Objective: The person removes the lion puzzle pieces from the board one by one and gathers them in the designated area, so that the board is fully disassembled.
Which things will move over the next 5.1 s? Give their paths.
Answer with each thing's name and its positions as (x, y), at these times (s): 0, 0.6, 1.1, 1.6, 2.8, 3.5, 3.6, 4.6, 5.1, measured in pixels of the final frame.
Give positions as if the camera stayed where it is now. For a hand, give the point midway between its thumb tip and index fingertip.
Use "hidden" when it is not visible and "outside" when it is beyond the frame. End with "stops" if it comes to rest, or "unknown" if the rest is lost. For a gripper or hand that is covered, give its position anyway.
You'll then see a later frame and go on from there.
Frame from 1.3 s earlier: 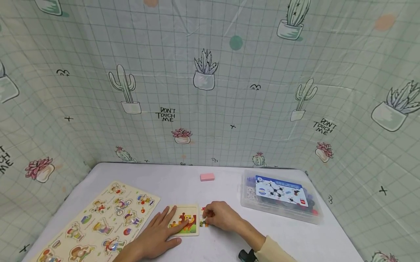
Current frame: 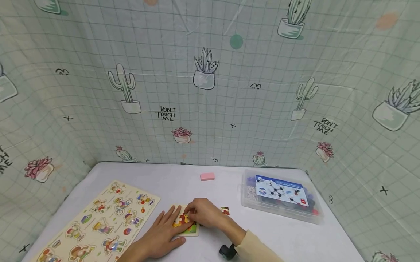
red-brown lion mane center puzzle piece: (184, 218) (183, 218) (183, 218) (183, 218) (184, 218) (183, 217) (183, 218) (184, 218) (193, 215)
right hand: (189, 213) (187, 214) (186, 214) (186, 215) (186, 214) (187, 213) (187, 213) (186, 213) (197, 207)

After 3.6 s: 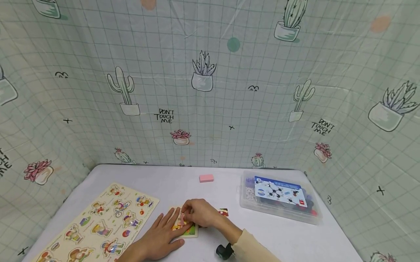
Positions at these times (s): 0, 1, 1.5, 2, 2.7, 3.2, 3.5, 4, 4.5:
red-brown lion mane center puzzle piece: (182, 219) (183, 219) (192, 216) (212, 222) (215, 225) stops
right hand: (186, 214) (185, 214) (196, 208) (214, 214) stops

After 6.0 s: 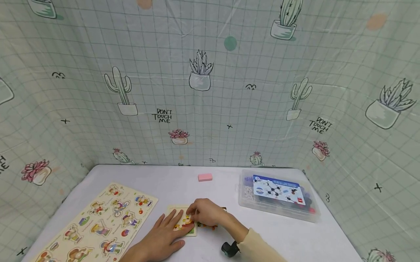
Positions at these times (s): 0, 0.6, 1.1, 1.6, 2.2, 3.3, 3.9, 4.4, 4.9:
yellow lion face puzzle edge piece: (188, 219) (187, 220) (186, 220) (186, 219) (186, 219) (220, 216) (222, 220) stops
right hand: (192, 215) (190, 217) (189, 217) (189, 216) (190, 216) (223, 211) (225, 216) stops

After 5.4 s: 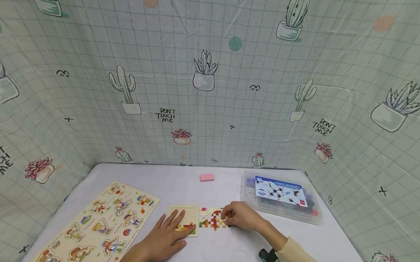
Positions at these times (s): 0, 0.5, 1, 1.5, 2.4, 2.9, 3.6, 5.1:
green and yellow lion puzzle corner piece: hidden hidden hidden (173, 228) (173, 228) (173, 228) (172, 228) (205, 231)
right hand: (224, 219) (224, 219) (216, 214) (186, 218) (178, 222) (178, 224) (177, 224) (206, 224)

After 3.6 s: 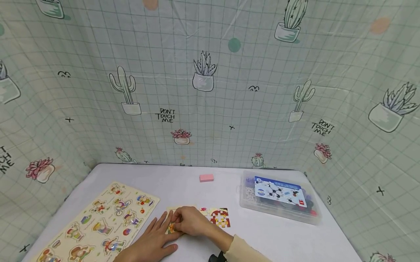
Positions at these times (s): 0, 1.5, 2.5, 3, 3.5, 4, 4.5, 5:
green and yellow lion puzzle corner piece: (172, 228) (205, 230) (204, 235) stops
right hand: (176, 224) (206, 224) (205, 228) (204, 226) (196, 221) (184, 226) stops

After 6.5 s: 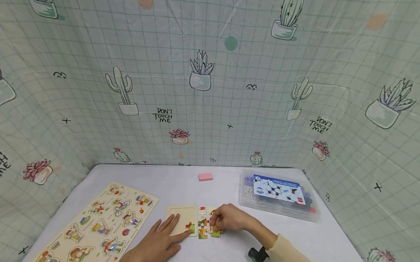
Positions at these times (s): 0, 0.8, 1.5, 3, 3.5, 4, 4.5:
green and red lion puzzle corner piece: (190, 228) (190, 228) (190, 228) (190, 229) (190, 228) (189, 228) (221, 226)
right hand: (215, 227) (214, 228) (214, 232) (193, 226) (193, 227) (192, 223) (220, 218)

